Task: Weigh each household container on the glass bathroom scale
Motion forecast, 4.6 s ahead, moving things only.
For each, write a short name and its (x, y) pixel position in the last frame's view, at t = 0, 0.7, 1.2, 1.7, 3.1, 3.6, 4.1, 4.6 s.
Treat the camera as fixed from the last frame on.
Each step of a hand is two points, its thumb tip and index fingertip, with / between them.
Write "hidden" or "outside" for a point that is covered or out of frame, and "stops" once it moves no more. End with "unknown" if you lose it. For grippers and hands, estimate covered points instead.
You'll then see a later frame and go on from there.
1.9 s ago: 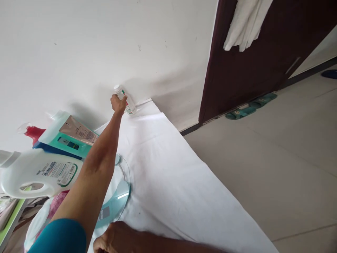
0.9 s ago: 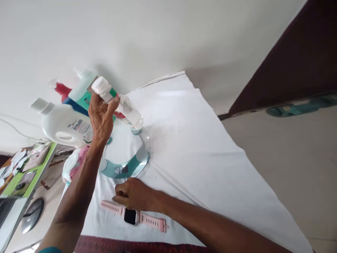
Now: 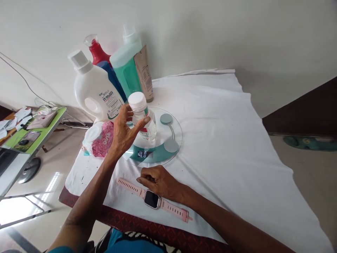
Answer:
small clear bottle with white cap: (144, 119) (143, 121) (143, 121) (143, 121) (192, 67) (193, 63) stops
beige squeeze tube: (145, 74) (145, 74) (145, 74) (145, 74) (145, 74) (143, 88) (145, 84) (154, 106)
left hand: (150, 117)/(140, 107) (123, 136)/(126, 135) (126, 140)/(126, 149) (128, 140)/(126, 152) (131, 141)/(130, 151) (133, 141)/(133, 150) stops
right hand: (139, 179)/(149, 185) (140, 178)/(143, 184) (140, 181)/(144, 186) (136, 135)/(155, 108) (177, 70)/(210, 50) (137, 69)/(145, 67) (131, 84)/(147, 69) (132, 110)/(151, 92)

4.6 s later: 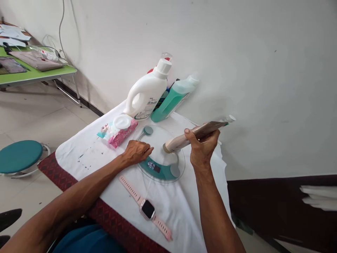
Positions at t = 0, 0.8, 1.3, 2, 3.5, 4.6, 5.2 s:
beige squeeze tube: (194, 135) (190, 137) (185, 137) (185, 137) hidden (217, 106) (217, 106)
translucent jug of green detergent: (173, 99) (173, 99) (173, 99) (173, 99) (173, 99) (182, 106) (205, 123)
right hand: (186, 129)/(203, 126) (176, 135)/(197, 130) (183, 173)/(184, 174) (183, 172)/(178, 182) unknown

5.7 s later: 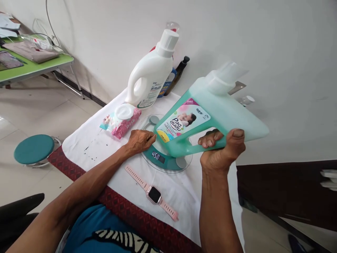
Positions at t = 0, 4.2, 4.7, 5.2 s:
translucent jug of green detergent: (205, 118) (250, 110) stops
white detergent jug: (151, 74) (151, 74) (151, 75) (175, 80)
right hand: (239, 124)/(217, 142) (158, 92)/(156, 92) (123, 72)/(131, 79) unknown

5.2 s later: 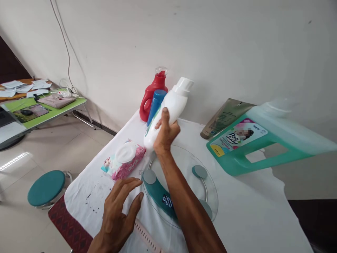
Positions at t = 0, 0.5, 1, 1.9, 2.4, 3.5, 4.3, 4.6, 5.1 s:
white detergent jug: (172, 119) (210, 126) (220, 162) (206, 150) (206, 150) (220, 124) (214, 111) stops
blue plastic bottle: (156, 105) (156, 105) (156, 105) (156, 105) (156, 105) (156, 105) (156, 105) (158, 111) (160, 113)
left hand: (137, 198)/(142, 188) (141, 199)/(137, 176) (141, 196)/(137, 178) (155, 181)/(146, 162) (154, 179)/(145, 162) (149, 178)/(141, 162) (152, 181)/(145, 165) (153, 183)/(145, 165) (156, 184)/(147, 166)

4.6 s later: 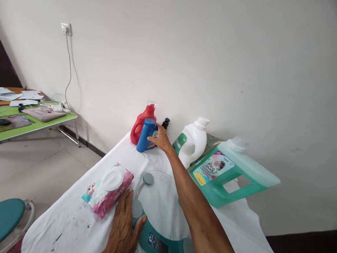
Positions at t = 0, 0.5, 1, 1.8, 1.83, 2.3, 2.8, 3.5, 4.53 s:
blue plastic bottle: (147, 136) (149, 138) (155, 140) (174, 194) (175, 193) (178, 192) (178, 192) (179, 196) (254, 227)
left hand: (137, 215)/(131, 192) (141, 216)/(132, 193) (141, 216)/(133, 193) (135, 209)/(131, 191) stops
right hand: (148, 136)/(155, 122) (151, 140)/(154, 130) (153, 141)/(161, 137) (187, 205)/(196, 188) (193, 207)/(201, 190) (211, 233)/(199, 224) (212, 237)/(197, 237) (186, 207)/(195, 202) (247, 214)/(323, 226)

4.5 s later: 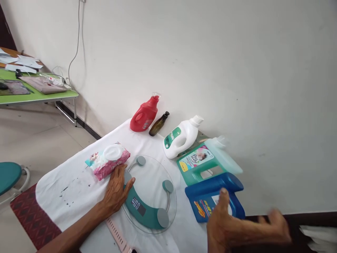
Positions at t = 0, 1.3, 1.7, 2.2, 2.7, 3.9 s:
dark olive pump bottle: (158, 124) (169, 136) (164, 174) (162, 173) (165, 170) hidden
right hand: (214, 185)/(259, 194) (171, 129)/(177, 128) (166, 170)/(172, 164) (164, 177)/(175, 168) (201, 250)/(195, 249) unknown

